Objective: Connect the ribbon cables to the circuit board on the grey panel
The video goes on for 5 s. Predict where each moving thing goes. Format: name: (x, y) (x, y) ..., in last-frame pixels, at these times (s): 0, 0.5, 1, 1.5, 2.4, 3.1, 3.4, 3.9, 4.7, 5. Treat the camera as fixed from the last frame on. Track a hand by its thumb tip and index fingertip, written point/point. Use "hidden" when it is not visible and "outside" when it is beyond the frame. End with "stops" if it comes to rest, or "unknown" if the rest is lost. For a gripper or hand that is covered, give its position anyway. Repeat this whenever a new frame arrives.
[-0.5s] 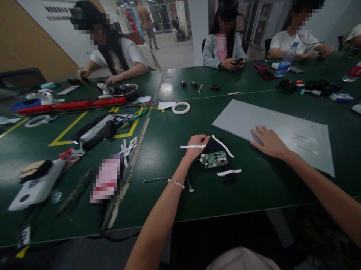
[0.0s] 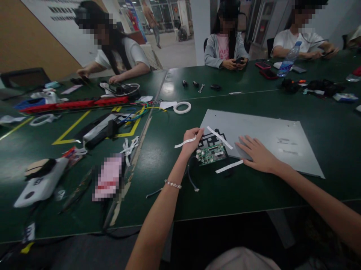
grey metal panel: (258, 142) (235, 150) (231, 150) stops
circuit board in black bracket with cables: (212, 154) (209, 154) (212, 159) (232, 142) (231, 144) (230, 144) (229, 144) stops
white tape strip: (185, 143) (182, 142) (185, 144) (191, 148) (196, 150) (199, 153) (198, 152) (202, 154) (205, 156) (205, 156)
white tape strip: (229, 167) (227, 166) (228, 172) (246, 159) (246, 157) (247, 157) (246, 158) (244, 158) stops
left hand: (203, 129)/(202, 138) (201, 129)/(200, 138) (205, 133)/(204, 141) (206, 138)/(204, 132) (210, 141)/(204, 140) (221, 153)/(215, 133) (220, 153)/(215, 133) (224, 156)/(222, 137) (223, 158)/(224, 144) (223, 159)/(224, 144)
right hand: (241, 159)/(236, 143) (235, 154)/(228, 156) (215, 142)/(213, 134) (238, 131)/(237, 125) (238, 132)/(239, 122) (246, 134)/(244, 128) (245, 134)/(242, 129) (242, 134)/(239, 129) (240, 132)/(234, 128) (232, 136)/(227, 133)

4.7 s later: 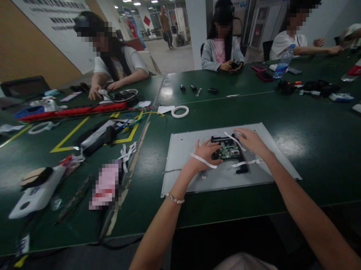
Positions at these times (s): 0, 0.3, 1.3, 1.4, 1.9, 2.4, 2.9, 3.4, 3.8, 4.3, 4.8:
white tape strip: (204, 160) (204, 161) (204, 160) (204, 160) (204, 160) (206, 161) (233, 202) (239, 203) (238, 203) (235, 201) (237, 210)
left hand: (222, 162)/(222, 147) (222, 163)/(223, 148) (222, 162)/(223, 147) (222, 163)/(222, 147) (222, 162)/(222, 147) (222, 162)/(224, 145) (247, 184)/(244, 167) (246, 180)/(242, 166) (246, 182)/(243, 166) stops
right hand: (239, 135)/(233, 131) (231, 139)/(226, 136) (245, 156)/(239, 145) (246, 158)/(239, 146) (249, 161)/(241, 151) (256, 168)/(249, 162) (251, 179)/(247, 164) (251, 178)/(247, 164) (253, 179)/(250, 164) (257, 210)/(244, 202) (261, 222)/(248, 220)

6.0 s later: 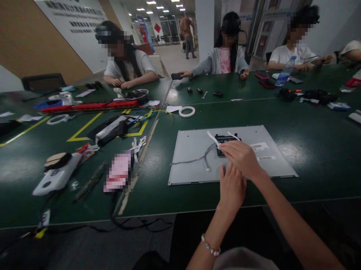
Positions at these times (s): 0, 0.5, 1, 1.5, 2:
white tape strip: (214, 140) (209, 148) (210, 151) stops
left hand: (244, 178)/(245, 166) (219, 167)/(222, 162) (210, 152)/(210, 146) (212, 151)/(208, 141) (209, 148)/(204, 136)
right hand: (226, 153)/(220, 151) (216, 156)/(211, 155) (213, 164)/(211, 158) (211, 181)/(212, 160) (246, 179)/(238, 158)

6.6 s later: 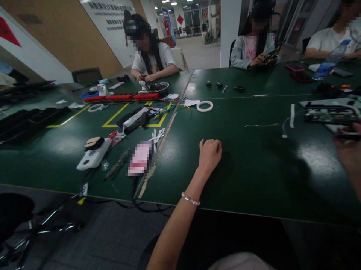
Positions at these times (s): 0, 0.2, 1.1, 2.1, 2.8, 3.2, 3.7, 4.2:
circuit board in black bracket with cables: hidden (294, 127) (243, 144) stops
white tape strip: hidden (263, 127) (223, 138) stops
white tape strip: hidden (311, 142) (250, 159) (243, 157) (251, 158) (252, 158) (253, 147) (219, 159)
left hand: (220, 146)/(222, 147) (219, 146)/(222, 147) (220, 144)/(224, 143) (240, 158)/(242, 159) (241, 159)/(243, 160) (241, 159)/(240, 162) (233, 147)/(235, 148) (232, 155)/(233, 157)

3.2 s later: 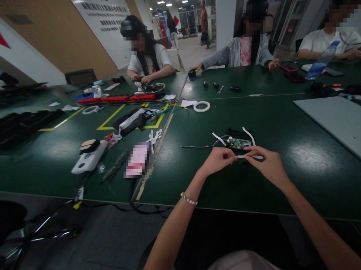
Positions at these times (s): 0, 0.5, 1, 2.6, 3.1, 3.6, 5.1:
grey metal panel: (334, 122) (334, 122) (334, 122) (334, 122) (334, 122) (341, 121) (289, 136)
circuit board in black bracket with cables: (240, 143) (240, 143) (240, 143) (240, 143) (240, 143) (241, 141) (248, 139)
white tape strip: (219, 139) (219, 139) (219, 139) (219, 139) (219, 133) (219, 127) hidden
white tape strip: (248, 157) (249, 146) (217, 159) (224, 147) (225, 145) (225, 147) (228, 150)
left hand: (237, 158)/(237, 161) (230, 146)/(232, 147) (229, 154)/(230, 156) (238, 148)/(232, 128) (237, 150)/(235, 126) (237, 152)/(238, 128) (243, 152)/(242, 126)
right hand: (248, 158)/(245, 149) (254, 150)/(253, 146) (223, 159)/(223, 154) unknown

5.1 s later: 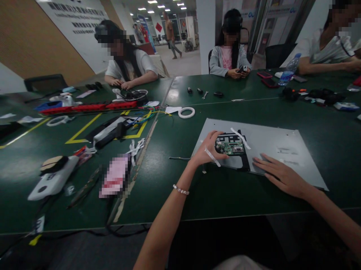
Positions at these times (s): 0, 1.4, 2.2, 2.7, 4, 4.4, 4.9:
grey metal panel: (257, 149) (236, 155) stops
circuit board in black bracket with cables: (231, 146) (227, 153) (224, 154) (224, 155) (224, 151) stops
white tape strip: (213, 157) (208, 158) (210, 157) (196, 164) (203, 158) stops
left hand: (228, 159)/(225, 134) (224, 161)/(222, 138) (224, 158)/(220, 135) (211, 168)/(211, 139) (217, 161)/(215, 136) stops
right hand: (267, 176)/(255, 164) (257, 165)/(254, 152) (251, 167)/(248, 153) (251, 168)/(248, 153) (247, 166)/(244, 152) stops

